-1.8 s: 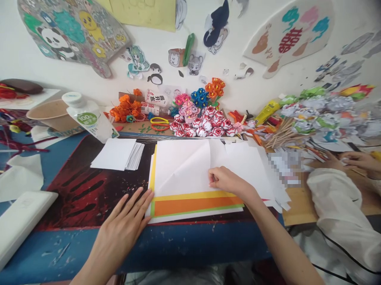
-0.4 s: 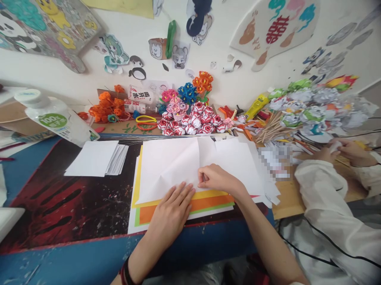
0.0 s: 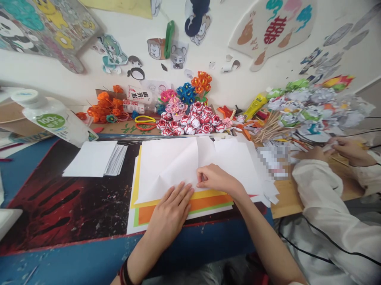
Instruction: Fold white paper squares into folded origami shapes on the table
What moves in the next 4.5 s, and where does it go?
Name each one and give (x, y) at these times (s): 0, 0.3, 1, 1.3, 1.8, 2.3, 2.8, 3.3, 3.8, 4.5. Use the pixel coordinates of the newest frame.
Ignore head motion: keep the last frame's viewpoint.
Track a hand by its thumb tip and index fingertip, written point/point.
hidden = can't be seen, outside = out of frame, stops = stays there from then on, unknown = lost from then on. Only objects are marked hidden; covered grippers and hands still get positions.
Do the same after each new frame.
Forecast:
left hand: (189, 205)/(196, 191) (189, 205)/(196, 190) (193, 207)/(196, 189) (174, 211)/(178, 192) (157, 215)/(160, 194) (142, 224)/(143, 201) (116, 238)/(118, 216) (173, 212)/(175, 194) (137, 226)/(139, 203) (189, 208)/(191, 190)

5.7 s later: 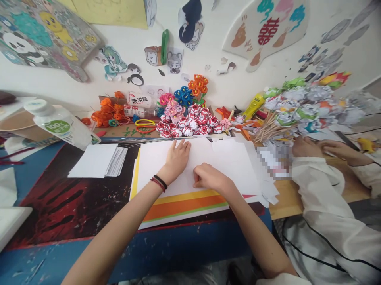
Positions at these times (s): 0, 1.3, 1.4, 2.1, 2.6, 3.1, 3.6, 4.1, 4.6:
white paper sheet: (180, 172) (177, 174) (176, 174) (176, 172) (178, 170) (178, 195) (167, 195) (173, 172) (174, 165)
left hand: (186, 152)/(192, 143) (171, 176)/(176, 163) (163, 186)/(169, 172) (159, 180)/(156, 179) (168, 166)/(158, 175) (157, 156)/(168, 151) (156, 170)/(153, 172) (168, 148)/(168, 148) (162, 188)/(168, 172)
right hand: (196, 186)/(199, 183) (197, 187)/(197, 182) (197, 186)/(197, 183) (197, 187)/(199, 184) (200, 184)/(200, 186) (204, 171)/(204, 158) (199, 183)/(184, 179) (204, 176)/(187, 166) (205, 168)/(189, 158)

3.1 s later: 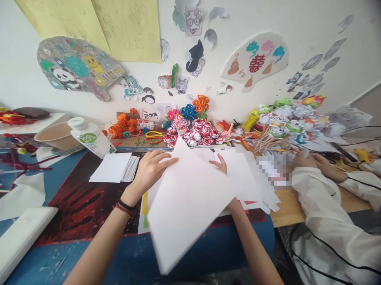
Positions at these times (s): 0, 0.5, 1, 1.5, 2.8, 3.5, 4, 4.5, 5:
white paper sheet: (186, 198) (175, 199) (181, 178) (181, 172) (186, 164) (183, 160) stops
left hand: (168, 163)/(178, 159) (166, 176)/(163, 178) (176, 156)/(176, 157) (171, 193)/(176, 178) (168, 166)/(175, 153) (178, 183)/(182, 168) (182, 186)/(184, 170) (181, 184)/(184, 171) (180, 184)/(184, 171)
right hand: (209, 177)/(208, 165) (204, 188)/(191, 184) (208, 182)/(193, 172) (209, 175)/(195, 166) (204, 167)/(203, 169) (190, 180)/(184, 167) stops

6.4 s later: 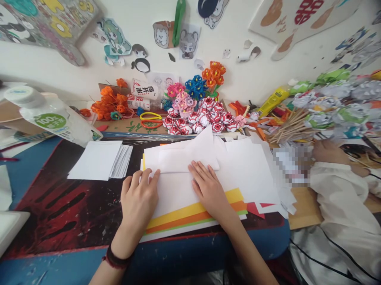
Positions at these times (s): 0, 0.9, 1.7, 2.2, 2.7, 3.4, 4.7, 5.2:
left hand: (152, 181)/(160, 171) (165, 186)/(178, 170) (182, 187)/(190, 172) (181, 187)/(189, 172) (181, 188)/(189, 172) (194, 175)/(205, 166) (194, 174)/(215, 167) (193, 174)/(215, 167)
right hand: (195, 181)/(188, 166) (194, 182)/(188, 167) (195, 182)/(189, 166) (213, 183)/(205, 168) (225, 181)/(220, 170) (209, 164)/(201, 162) (219, 151)/(208, 139) (220, 152)/(207, 140)

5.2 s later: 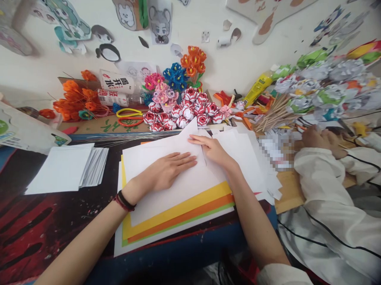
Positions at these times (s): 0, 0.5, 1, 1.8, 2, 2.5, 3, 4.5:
left hand: (178, 172)/(199, 163) (178, 172)/(200, 163) (177, 173)/(199, 164) (180, 171)/(193, 160) (181, 171)/(194, 160) (193, 169)/(200, 156) stops
right hand: (205, 146)/(190, 134) (205, 146)/(190, 136) (196, 148)/(188, 138) (203, 164)/(192, 156) (210, 171)/(195, 164) (209, 171)/(197, 165) (204, 147)/(192, 139) (202, 147)/(193, 137)

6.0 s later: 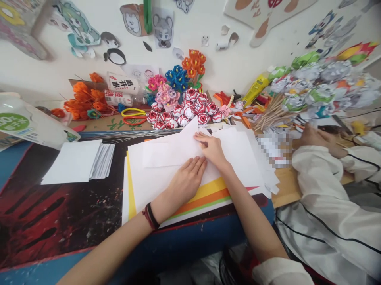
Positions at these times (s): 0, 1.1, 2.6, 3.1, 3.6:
left hand: (199, 176)/(207, 162) (189, 178)/(193, 164) (146, 182)/(155, 165) (149, 172)/(152, 161) (189, 161)/(196, 148)
right hand: (202, 145)/(192, 136) (202, 145)/(192, 137) (201, 145)/(193, 137) (202, 145)/(194, 131) (206, 143)/(198, 132)

